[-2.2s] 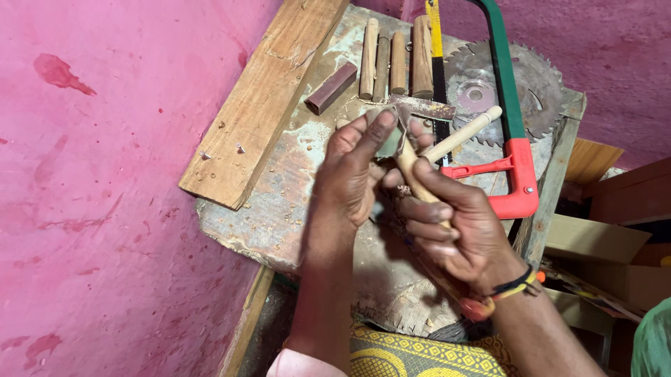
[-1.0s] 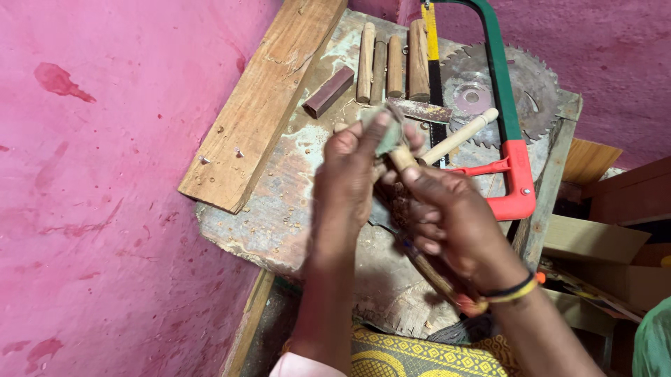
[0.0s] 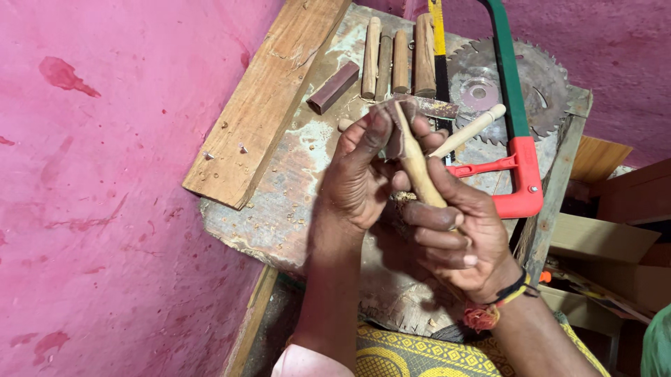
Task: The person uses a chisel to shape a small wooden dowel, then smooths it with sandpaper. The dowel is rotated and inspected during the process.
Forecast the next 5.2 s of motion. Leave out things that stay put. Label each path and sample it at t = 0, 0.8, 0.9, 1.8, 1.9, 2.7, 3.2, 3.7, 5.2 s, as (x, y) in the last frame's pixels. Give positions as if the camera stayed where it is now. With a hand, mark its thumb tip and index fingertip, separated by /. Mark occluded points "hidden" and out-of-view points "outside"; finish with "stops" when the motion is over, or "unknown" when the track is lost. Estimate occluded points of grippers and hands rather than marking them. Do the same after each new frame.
light wooden dowel with carved end: (418, 172) (405, 171) (406, 166) (405, 158) (411, 164) (418, 172) (424, 168) (427, 170) (413, 160)
green-backed sandpaper piece: (394, 128) (382, 128) (381, 125) (385, 126) (388, 126) (393, 129) (407, 135) (410, 134) (391, 128)
left hand: (369, 118)/(402, 113) (382, 128)/(381, 140) (386, 103)/(397, 111) (382, 111)/(403, 116) (389, 111)/(399, 119) (386, 118)/(414, 123) (413, 119)/(420, 134) (415, 122)/(421, 132) (396, 104)/(414, 112)
right hand: (438, 161)/(403, 179) (402, 175)/(390, 175) (410, 173)/(393, 183) (404, 173)/(384, 176) (402, 173)/(390, 170) (427, 172)/(397, 177) (429, 170)/(406, 180) (429, 166)/(416, 176) (409, 175)/(387, 183)

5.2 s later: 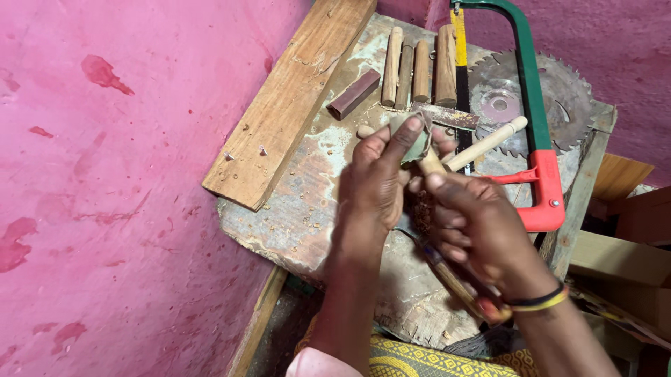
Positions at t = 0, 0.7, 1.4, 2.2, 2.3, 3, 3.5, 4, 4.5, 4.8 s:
light wooden dowel with carved end: (433, 169) (435, 177) (436, 169) (447, 179) (439, 182) (434, 172) (426, 174) (444, 163) (444, 177) (460, 160)
green-backed sandpaper piece: (413, 136) (412, 138) (419, 132) (422, 129) (414, 131) (409, 129) (403, 132) (426, 117) (417, 112) (417, 117)
left hand: (420, 113)/(437, 122) (417, 134)/(416, 156) (417, 115)/(438, 126) (399, 114)/(438, 120) (386, 121)/(424, 121) (405, 109)/(424, 125) (405, 112)/(415, 123) (433, 120)/(457, 143) (397, 114)/(444, 117) (425, 117)/(445, 127)
right hand: (429, 184)/(406, 191) (436, 184)/(420, 186) (446, 172)/(424, 183) (459, 174)/(431, 179) (457, 173)/(430, 189) (441, 174)/(417, 188) (434, 181)/(415, 191) (447, 174)/(427, 193) (465, 169)/(431, 189) (452, 167)/(448, 159)

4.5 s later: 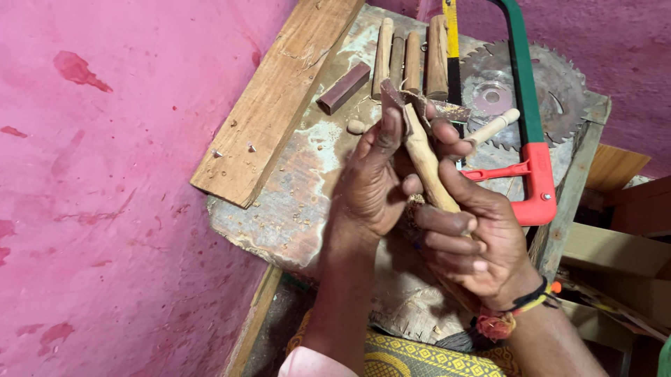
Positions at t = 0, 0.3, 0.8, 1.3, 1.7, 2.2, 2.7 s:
light wooden dowel with carved end: (430, 173) (446, 155) (438, 161) (434, 159) (468, 141) (543, 107) (430, 152)
green-backed sandpaper piece: (401, 107) (403, 111) (397, 122) (410, 132) (361, 96) (411, 101) (378, 114)
left hand: (380, 109)/(428, 111) (411, 111)/(432, 121) (387, 129)/(397, 94) (378, 121)/(402, 98) (346, 101)/(345, 69) (398, 113)/(401, 80) (385, 111)/(394, 70)
right hand: (451, 164)/(417, 185) (438, 162)/(436, 154) (460, 155)/(419, 174) (450, 158)/(423, 175) (484, 151)/(449, 154) (460, 161)/(462, 135) (439, 172)/(426, 176)

